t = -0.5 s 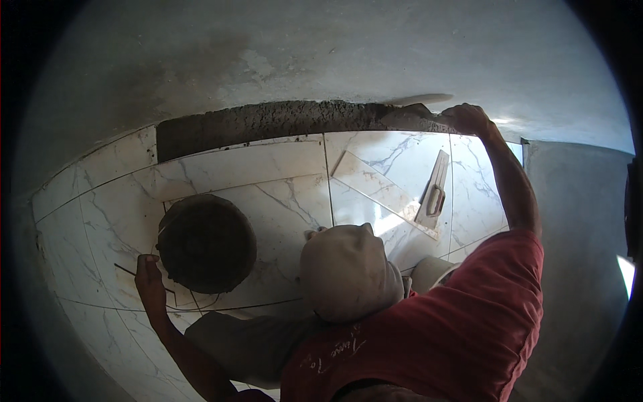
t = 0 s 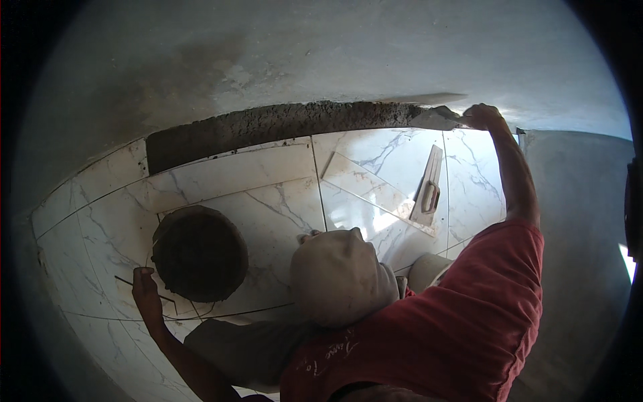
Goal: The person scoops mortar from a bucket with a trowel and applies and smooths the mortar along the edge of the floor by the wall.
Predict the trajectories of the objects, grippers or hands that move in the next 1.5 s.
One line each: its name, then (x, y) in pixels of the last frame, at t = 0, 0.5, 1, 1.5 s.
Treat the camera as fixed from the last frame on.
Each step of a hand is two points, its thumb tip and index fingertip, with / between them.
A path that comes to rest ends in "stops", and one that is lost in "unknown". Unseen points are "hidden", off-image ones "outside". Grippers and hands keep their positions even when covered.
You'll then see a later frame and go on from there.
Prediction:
pointed metal trowel: (444, 120) (462, 125) (469, 124) (454, 187)
left hand: (144, 266)/(151, 270) (144, 266)/(150, 270) (144, 266)/(152, 269) (155, 282)/(165, 280)
right hand: (465, 117)/(470, 120) (484, 128)/(483, 128) (489, 129)/(488, 126) (462, 213)/(461, 213)

